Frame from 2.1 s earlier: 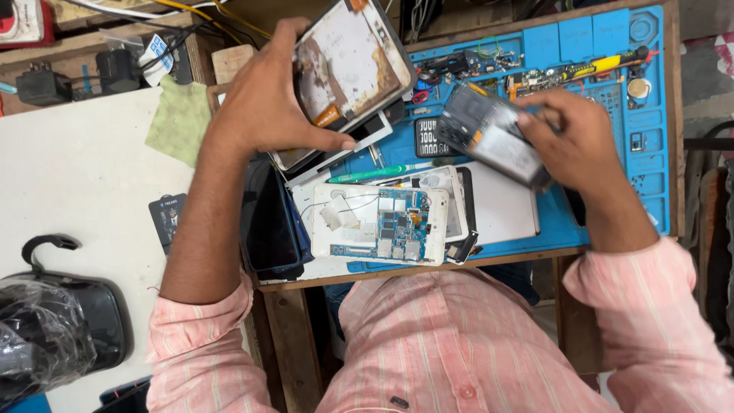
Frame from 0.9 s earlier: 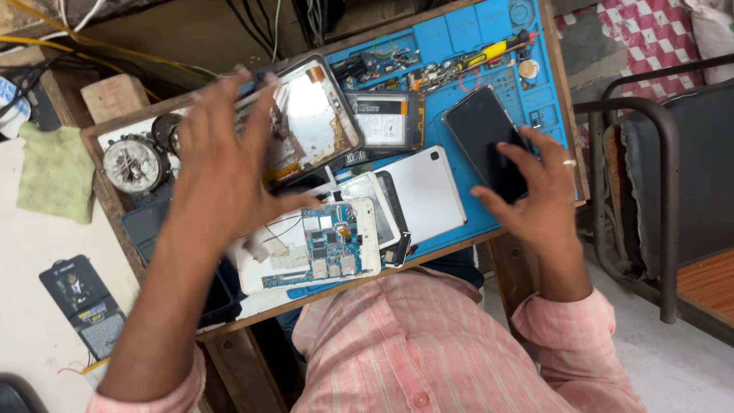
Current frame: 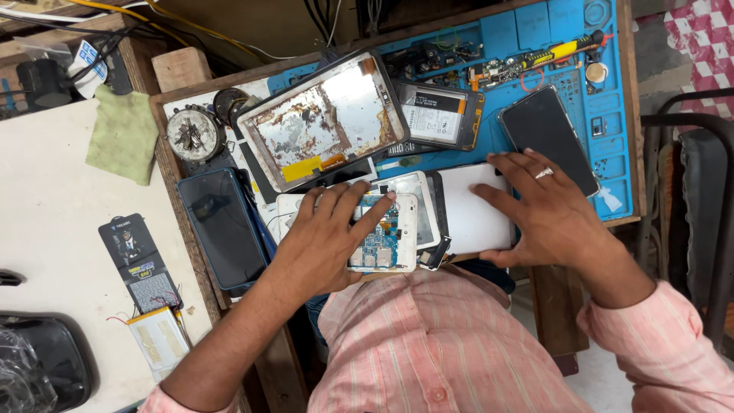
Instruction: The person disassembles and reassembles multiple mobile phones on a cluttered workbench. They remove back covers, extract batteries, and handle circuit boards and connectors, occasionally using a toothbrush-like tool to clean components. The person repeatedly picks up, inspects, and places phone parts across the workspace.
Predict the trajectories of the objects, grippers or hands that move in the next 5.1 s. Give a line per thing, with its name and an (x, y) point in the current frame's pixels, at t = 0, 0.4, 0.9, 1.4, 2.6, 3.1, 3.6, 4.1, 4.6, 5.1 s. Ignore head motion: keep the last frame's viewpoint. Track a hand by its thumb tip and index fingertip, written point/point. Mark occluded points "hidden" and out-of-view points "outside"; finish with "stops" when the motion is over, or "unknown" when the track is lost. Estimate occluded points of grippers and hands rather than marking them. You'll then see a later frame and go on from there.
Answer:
black smartphone in clear case: (548, 142) (548, 142) (548, 142) (548, 142) (548, 142) (548, 142) (579, 138) (601, 142) (592, 151) (592, 151)
white tablet back cover: (346, 232) (346, 232) (350, 232) (351, 231) (351, 231) (351, 231) (351, 231) (351, 231) (351, 231) (354, 248)
white and yellow plastic bag: hidden (55, 72) (55, 72) outside outside hidden hidden hidden hidden hidden
left hand: (368, 277)/(389, 194) (367, 275)/(388, 197) (364, 296)/(344, 218) outside outside unknown
right hand: (485, 253)/(476, 186) (429, 170)/(407, 162) (403, 177)/(389, 163) (400, 179)/(392, 170) (421, 155)/(417, 146) (456, 140)/(457, 132) (560, 187)/(635, 128) (570, 188)/(638, 147) (517, 232)/(561, 168) (470, 253)/(485, 191)

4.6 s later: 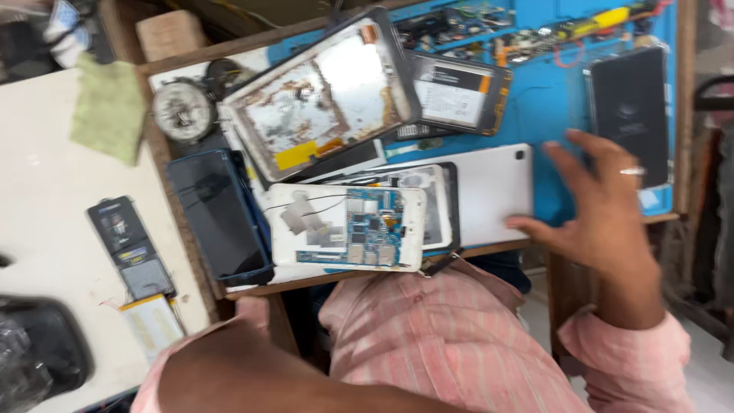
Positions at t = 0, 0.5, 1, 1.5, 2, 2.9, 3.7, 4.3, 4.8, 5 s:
white tablet back cover: (346, 227) (347, 244) (266, 222) (205, 231) (240, 202) (287, 208) (294, 181) (260, 173) (179, 171) (236, 176)
blue circuit board with black wires: (374, 226) (370, 241) (268, 217) (206, 222) (240, 191) (288, 185) (283, 160) (242, 158) (157, 159) (219, 161)
white tablet frame with board and yellow tape: (419, 206) (419, 206) (419, 206) (362, 223) (397, 211) (471, 148) (412, 158) (394, 202) (367, 228) (369, 230)
silver-white tablet: (487, 197) (477, 204) (458, 201) stops
left hand: outside/(411, 336) (334, 296)/(332, 210) (255, 283)/(199, 204) (220, 290)/(99, 226) (252, 269)/(151, 183) (303, 237)/(226, 177) (264, 221)/(250, 194) (228, 224)/(208, 199) (153, 229)/(132, 206) (194, 225)/(178, 200)
right hand: (514, 219)/(557, 148) (465, 244)/(478, 178) (434, 260)/(440, 211) (401, 268)/(373, 197) (446, 249)/(426, 194) (483, 210)/(532, 171) (423, 216)/(466, 185) (419, 248)/(452, 208) (422, 254)/(437, 205) (428, 250)/(425, 192)

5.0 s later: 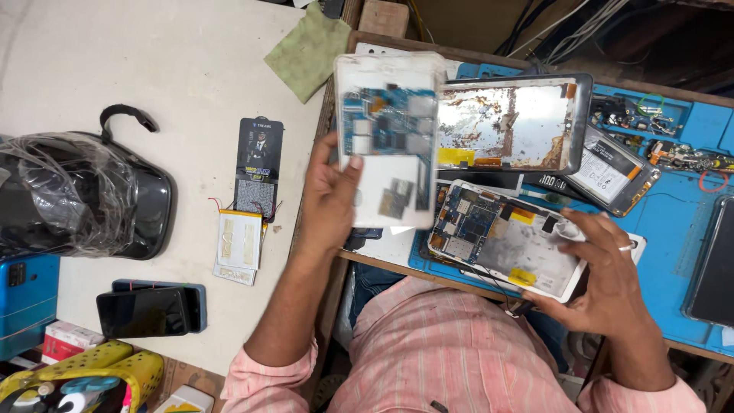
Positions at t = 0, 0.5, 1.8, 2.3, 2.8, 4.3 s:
white tablet back cover: (388, 140) (460, 190) (488, 227) (480, 237) (474, 235) (470, 236)
blue circuit board with black wires: (388, 120) (460, 173) (505, 206) (516, 207) (509, 206) (506, 214)
white tablet frame with board and yellow tape: (509, 241) (540, 267) stops
left hand: (361, 158)/(356, 132) (422, 193)/(422, 168) (469, 236)/(471, 180) (422, 209)/(393, 160) (369, 179)/(316, 131) (350, 177)/(295, 125)
right hand: (527, 290)/(564, 238) (524, 263)/(565, 218) (498, 236)/(538, 196) (512, 239)/(542, 205) (508, 239)/(537, 209) (503, 244)/(535, 216)

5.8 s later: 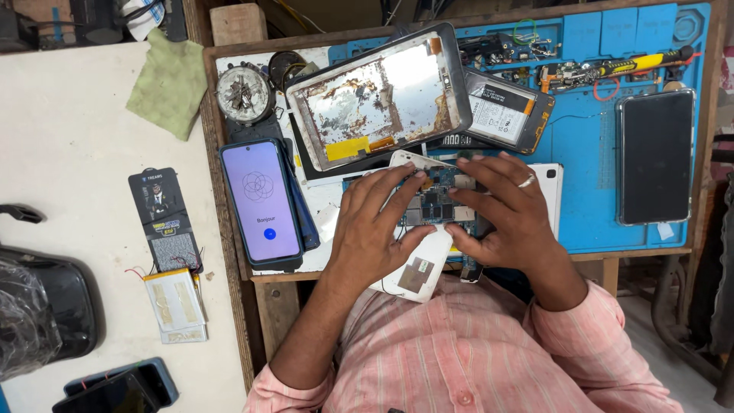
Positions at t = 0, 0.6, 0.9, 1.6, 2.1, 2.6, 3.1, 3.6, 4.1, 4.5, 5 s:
white tablet back cover: (415, 229) (412, 227) (412, 227) (412, 227) (412, 227) (401, 229) (402, 218) (404, 205) (392, 162) (411, 191) (407, 210)
blue circuit board with black wires: (438, 197) (443, 200) (442, 201) (445, 201) (466, 177) (471, 147) (498, 125) (500, 122) (427, 148) (447, 164) (433, 183)
left hand: (434, 231)/(422, 175) (442, 233)/(419, 182) (446, 238)/(407, 176) (390, 180)/(396, 172) (399, 201)/(394, 163) (410, 210)/(416, 206) (396, 208)/(413, 196) (387, 210)/(397, 201) (372, 173)/(348, 127) (402, 193)/(384, 137) (402, 202)/(383, 155)
right hand: (449, 223)/(459, 193) (463, 213)/(483, 176) (475, 210)/(490, 178) (488, 206)/(494, 182) (501, 193)/(510, 174) (505, 173)/(515, 165) (534, 156)/(542, 148) (547, 147)/(557, 140) (486, 170)/(489, 153) (498, 241)/(495, 202) outside/(540, 397)

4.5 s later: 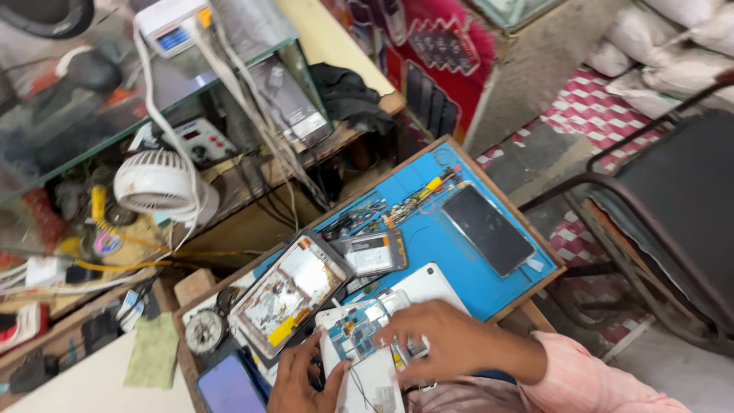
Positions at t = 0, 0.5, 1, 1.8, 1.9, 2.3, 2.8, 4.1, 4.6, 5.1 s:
corroded grey tablet frame: (291, 294) (291, 294) (291, 294) (250, 300) (235, 305) (175, 352) (149, 398) (327, 384) outside (235, 402)
backless phone with exposed battery: (372, 254) (372, 254) (372, 254) (335, 291) (323, 299) (249, 340) stops
white tablet back cover: (361, 358) (348, 380) (349, 387) stops
blue circuit board with black wires: (361, 327) (353, 359) stops
black LCD panel with silver border: (271, 379) (271, 379) (271, 379) (271, 379) (271, 379) (271, 341) (267, 340) outside (198, 357) (179, 372)
loose blue circuit board: hidden hidden hidden hidden hidden hidden hidden (249, 333) (254, 327) (255, 301)
left hand: (348, 365)/(316, 330) (332, 378)/(302, 350) (305, 356)/(265, 321) (259, 369)/(202, 295) (244, 378)/(183, 306) outside/(116, 371) outside (319, 411)/(302, 371) outside outside/(212, 389)
right hand: (397, 374)/(380, 345) outside (396, 299)/(379, 265) (381, 298)/(359, 257) (369, 299)/(348, 260) (305, 326)/(280, 273) (298, 312)/(299, 291) (341, 312)/(326, 324) (284, 326)/(255, 293) (290, 302)/(264, 262)

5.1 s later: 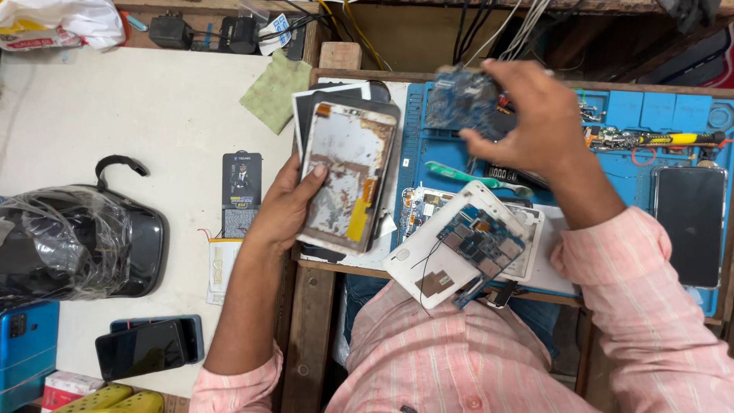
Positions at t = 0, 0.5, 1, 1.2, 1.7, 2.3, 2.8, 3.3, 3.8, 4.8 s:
corroded grey tablet frame: (344, 176) (379, 158) (385, 154) (353, 145) (325, 151) (377, 108) (261, 156) (281, 155) (394, 126) (420, 110)
backless phone with exposed battery: (573, 140) (573, 140) (573, 140) (573, 140) (573, 140) (573, 140) (573, 140) (573, 140) (573, 140) (620, 132)
black LCD panel with silver border: (321, 109) (349, 97) (354, 95) (320, 87) (303, 81) (390, 21) (253, 71) (261, 74) (447, 67) (486, 78)
loose blue circuit board: (461, 101) (449, 99) (381, 145) (351, 137) (317, 144) (364, 101) (248, 149) (268, 149) (397, 118) (423, 95)
green and white toothbrush: (476, 179) (476, 179) (476, 179) (476, 179) (502, 126) (617, 142) (635, 171) stops
small round watch movement: (391, 107) (391, 107) (391, 107) (391, 107) (391, 107) (392, 109) (392, 111) (414, 99) hidden hidden
left hand: (323, 167)/(328, 149) (350, 148)/(359, 135) (362, 149)/(363, 134) (333, 141)/(335, 128) (298, 144)/(305, 126) (344, 99)/(358, 78) (227, 148)/(239, 127) (247, 148)/(257, 128) (391, 111)/(407, 89) (428, 89)/(449, 62)
right hand: (465, 132)/(486, 67) (449, 145)/(475, 76) (443, 147)/(455, 106) (466, 174)/(463, 154) (482, 145)/(476, 122) (596, 144)/(610, 123) (382, 141)/(402, 88) (411, 121)/(422, 83) (511, 93)/(512, 56) (582, 161)/(598, 132)

